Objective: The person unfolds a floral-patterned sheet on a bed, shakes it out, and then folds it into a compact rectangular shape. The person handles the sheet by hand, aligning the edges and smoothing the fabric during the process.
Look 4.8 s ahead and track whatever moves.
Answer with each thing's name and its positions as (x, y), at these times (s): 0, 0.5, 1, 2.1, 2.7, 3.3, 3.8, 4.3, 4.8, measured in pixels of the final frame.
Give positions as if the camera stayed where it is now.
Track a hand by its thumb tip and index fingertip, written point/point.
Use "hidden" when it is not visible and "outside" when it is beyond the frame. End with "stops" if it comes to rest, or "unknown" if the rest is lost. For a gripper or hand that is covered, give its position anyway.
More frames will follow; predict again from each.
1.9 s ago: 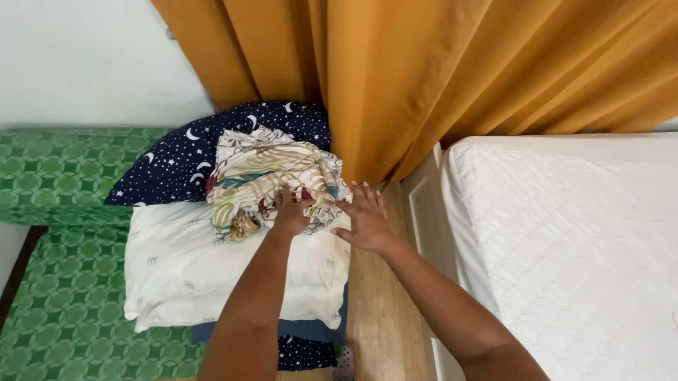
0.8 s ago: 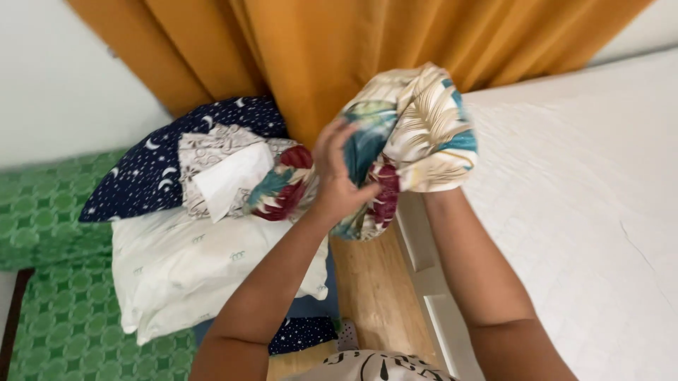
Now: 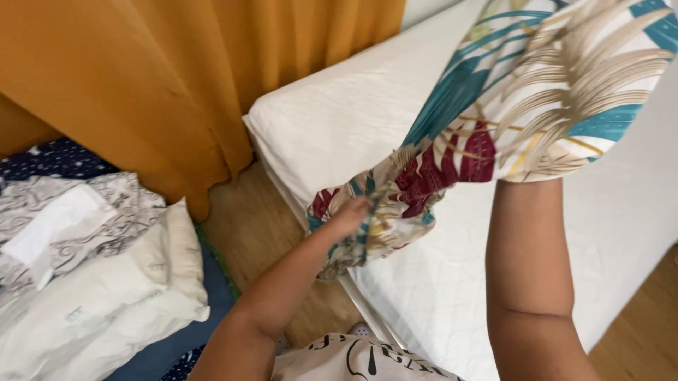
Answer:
floral-patterned fitted sheet: (493, 132) (403, 174) (387, 209) (349, 186) (437, 187) (429, 223) (431, 235) (475, 252) (477, 222)
left hand: (370, 206)/(372, 206) (354, 91)/(364, 89) (423, 234)/(418, 220) (227, 73)/(255, 57) (383, 225)/(395, 201) (420, 194)/(418, 143) (412, 228)/(419, 226) (352, 206)/(360, 196) (472, 161)/(480, 158)
right hand: (471, 112)/(458, 107) (522, 157)/(504, 152) (458, 154)/(454, 154) (480, 205)/(493, 207) (586, 126)/(548, 108) (477, 175)/(464, 176) (483, 213)/(470, 210) (676, 243)/(647, 239) (612, 239)/(583, 230)

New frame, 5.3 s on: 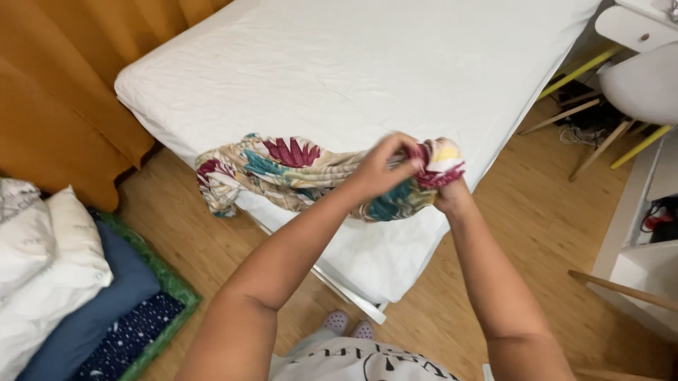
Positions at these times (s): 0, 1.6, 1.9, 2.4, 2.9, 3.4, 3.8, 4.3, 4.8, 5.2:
floral-patterned fitted sheet: (328, 175) (405, 43) (410, 22) (349, 124) (361, 90) (392, 32) (397, 90) (414, 82) (403, 56) (416, 91)
right hand: (430, 150)/(421, 147) outside outside outside outside outside outside/(467, 6) (457, 6)/(460, 1) (468, 49)/(470, 39) (455, 26)/(444, 21)

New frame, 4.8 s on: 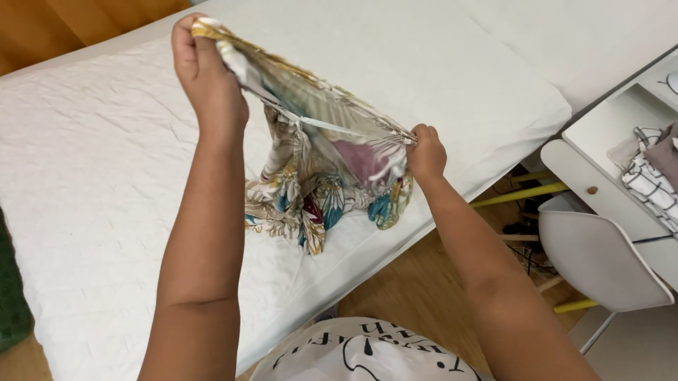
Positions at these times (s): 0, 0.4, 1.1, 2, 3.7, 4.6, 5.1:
floral-patterned fitted sheet: (323, 153) (331, 196) (309, 165) (371, 135) (413, 135) (430, 148) (439, 134)
left hand: (205, 30)/(216, 25) (352, 165)/(350, 109) (226, 75)/(209, 34) (186, 84)/(165, 71) (252, 92)/(259, 52) (298, 127)/(296, 103) (316, 113)/(317, 95)
right hand: (410, 143)/(413, 134) (384, 133)/(373, 124) (428, 181)/(452, 175) (591, 64)/(589, 65) (672, 31)/(644, 19) (572, 32)/(577, 24) unknown

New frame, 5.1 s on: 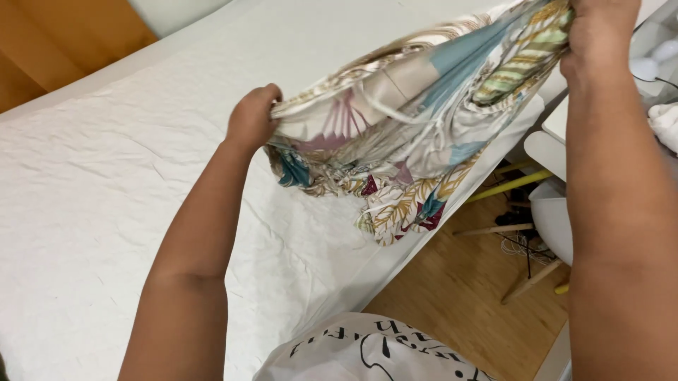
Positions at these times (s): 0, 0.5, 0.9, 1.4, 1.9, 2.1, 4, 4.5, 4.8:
floral-patterned fitted sheet: (403, 127) (405, 133) (376, 126) (361, 141) (338, 148) (326, 151) (352, 128) (353, 100) (348, 134)
left hand: (282, 120)/(280, 103) (198, 160)/(178, 165) (76, 88)/(118, 64) (44, 153)/(44, 155) (139, 24)/(110, 21) (165, 16)/outside (170, 101)/(185, 96) (81, 12)/(99, 8) (131, 73)/(105, 75)

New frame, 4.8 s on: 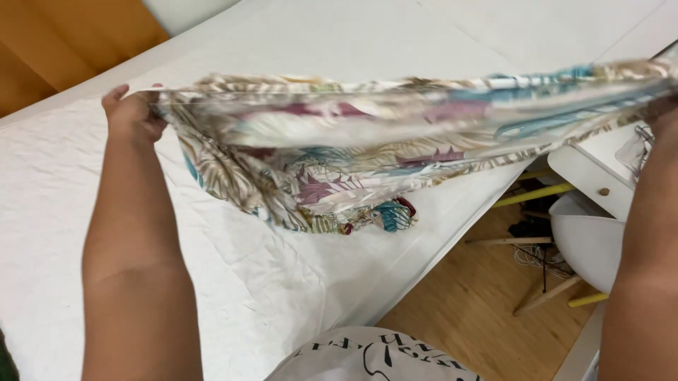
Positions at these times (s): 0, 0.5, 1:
floral-patterned fitted sheet: (360, 143) (357, 166) (344, 165)
left hand: (154, 86)/(129, 88) (252, 57)/(249, 52) (327, 118)/(317, 101)
right hand: (668, 51)/(643, 42) (512, 117)/(514, 112) (388, 75)/(382, 75)

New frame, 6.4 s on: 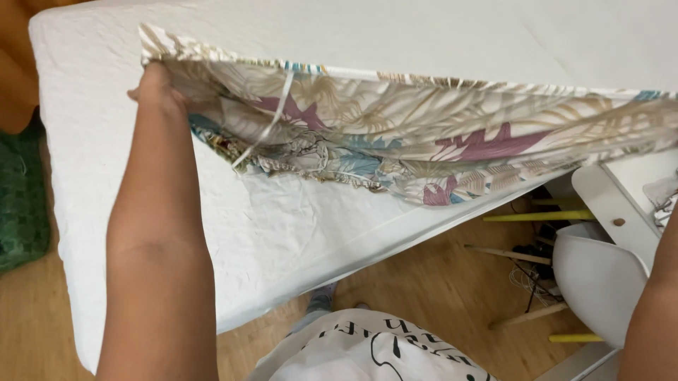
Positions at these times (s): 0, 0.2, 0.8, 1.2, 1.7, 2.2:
floral-patterned fitted sheet: (381, 132) (382, 147) (362, 167) (372, 172) (369, 172) (363, 176)
left hand: (156, 59)/(157, 76) (191, 112)/(175, 118) (231, 181)/(249, 168) (233, 180)/(255, 169) (268, 168)/(282, 160) (266, 195)/(282, 199)

